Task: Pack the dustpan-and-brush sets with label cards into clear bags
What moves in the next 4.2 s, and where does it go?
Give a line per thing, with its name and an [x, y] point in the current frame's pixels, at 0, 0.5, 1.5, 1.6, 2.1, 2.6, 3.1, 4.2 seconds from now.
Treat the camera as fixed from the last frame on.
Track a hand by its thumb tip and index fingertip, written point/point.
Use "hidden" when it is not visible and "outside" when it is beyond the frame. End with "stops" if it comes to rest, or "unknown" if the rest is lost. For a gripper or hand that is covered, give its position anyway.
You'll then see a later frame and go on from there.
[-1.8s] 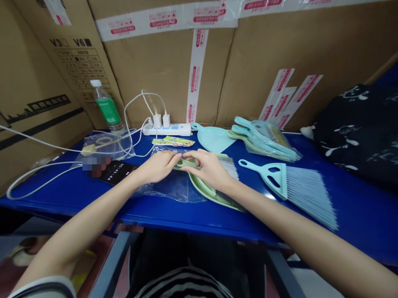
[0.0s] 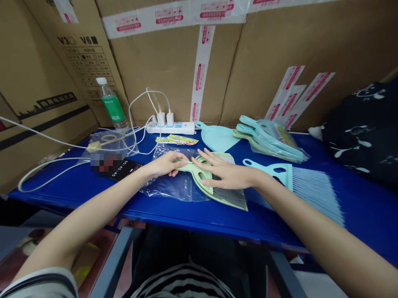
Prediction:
green dustpan-and-brush set: [213, 182] [212, 180] [206, 178] stops
yellow-green label card: [183, 140] [183, 140] [183, 140] [183, 140] [183, 140] [183, 140] [177, 137] [213, 173]
left hand: [187, 163]/[189, 166] [185, 162]/[187, 166] [174, 161]/[177, 168] [174, 161]/[177, 168] [174, 162]/[177, 169] [178, 152]/[177, 158] [195, 145]/[193, 145] [210, 189]/[213, 189]
right hand: [198, 185]/[188, 162] [202, 176]/[194, 156] [206, 191]/[213, 191] [206, 189]/[212, 191] [210, 186]/[216, 190] [217, 182]/[221, 187] [229, 182]/[231, 186] [222, 161]/[223, 166]

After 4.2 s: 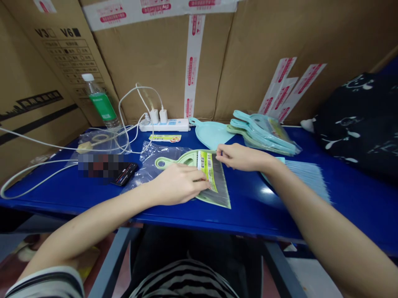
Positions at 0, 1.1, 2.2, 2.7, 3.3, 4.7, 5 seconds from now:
green dustpan-and-brush set: [200, 175] [200, 174] [206, 175] [213, 172] [213, 171] [227, 164] [223, 166]
yellow-green label card: [207, 170] [209, 176] [216, 176] [224, 173] [224, 172] [238, 165] [235, 167]
clear plastic bag: [155, 163] [155, 163] [155, 163] [155, 163] [170, 182] [163, 163] [170, 158]
left hand: [204, 187]/[207, 186] [199, 175]/[192, 175] [177, 157]/[174, 164] [177, 162]/[179, 164] [170, 162]/[178, 163] [178, 178]/[183, 182] [183, 185]/[193, 192]
right hand: [216, 157]/[217, 162] [208, 158]/[215, 153] [222, 149]/[219, 155] [224, 146]/[223, 152] [220, 145]/[224, 152] [234, 138]/[236, 146] [232, 139]/[235, 147]

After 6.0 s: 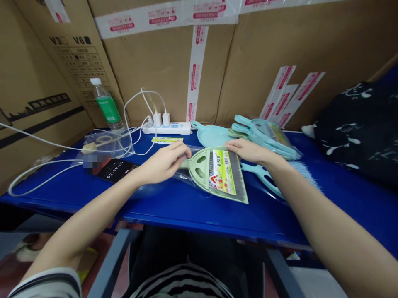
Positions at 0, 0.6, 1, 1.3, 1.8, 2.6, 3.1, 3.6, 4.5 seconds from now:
green dustpan-and-brush set: [213, 171] [211, 171] [206, 172] [204, 172] [201, 171] stops
yellow-green label card: [222, 171] [219, 172] [215, 173] [213, 172] [210, 172] [208, 170] [210, 170] [213, 168] [208, 169]
clear plastic bag: [183, 173] [175, 170] [178, 171] [179, 172] [181, 172] [184, 171] [187, 170] stops
left hand: [184, 158]/[190, 163] [153, 157]/[157, 159] [161, 158]/[165, 163] [163, 158]/[167, 165] [167, 158]/[170, 158] [165, 155]/[166, 159] [164, 156]/[168, 156] [165, 157]/[169, 157] [163, 157]/[167, 161]
right hand: [223, 147]/[226, 155] [222, 148]/[226, 156] [218, 149]/[221, 156] [218, 147]/[221, 155] [217, 148]/[220, 156] [217, 146]/[208, 147] [210, 150]/[207, 144] [212, 154]/[213, 149] [210, 153]/[215, 150]

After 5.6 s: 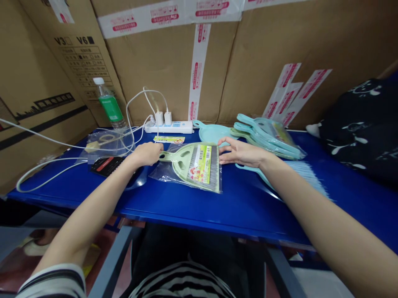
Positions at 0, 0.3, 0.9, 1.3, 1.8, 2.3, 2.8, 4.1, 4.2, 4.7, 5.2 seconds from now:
yellow-green label card: [201, 164] [197, 163] [193, 166] [193, 168] [196, 168] [198, 170] [196, 173] [196, 167] stops
clear plastic bag: [188, 168] [192, 168] [196, 172] [196, 173] [200, 174] [200, 176] [199, 179] [197, 172] stops
left hand: [157, 155]/[161, 156] [155, 153]/[159, 154] [154, 153]/[156, 151] [172, 152]/[175, 155] [188, 193]/[188, 193] [182, 191]/[186, 196] [175, 188]/[176, 197] [165, 161]/[171, 170] [167, 161]/[175, 170] [182, 181]/[183, 184] [183, 180]/[190, 183]
right hand: [217, 161]/[219, 146] [219, 163]/[219, 148] [224, 170]/[221, 155] [217, 150]/[220, 151] [211, 155]/[210, 155] [212, 156]/[214, 157] [209, 163]/[222, 163] [216, 186]/[222, 174] [217, 188]/[220, 176] [220, 184]/[219, 183] [219, 182]/[217, 185]

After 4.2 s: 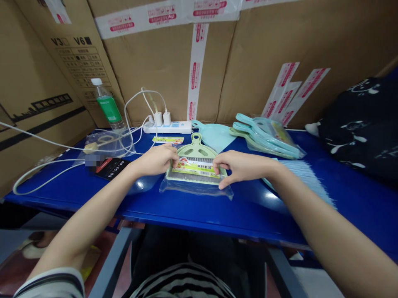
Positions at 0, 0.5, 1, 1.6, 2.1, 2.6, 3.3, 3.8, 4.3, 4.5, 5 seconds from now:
left hand: [166, 162]/[174, 171] [181, 181]/[182, 185] [183, 181]/[189, 184] [181, 182]/[189, 188] [180, 182]/[189, 186] [179, 183]/[189, 187] [179, 183]/[189, 186] [173, 180]/[184, 183] [175, 180]/[184, 185] stops
right hand: [217, 189]/[220, 176] [220, 185]/[218, 183] [218, 183]/[216, 186] [209, 185]/[209, 185] [209, 186]/[207, 182] [207, 185]/[208, 180] [210, 185]/[214, 179] [213, 182]/[214, 179] [208, 181]/[212, 181] stops

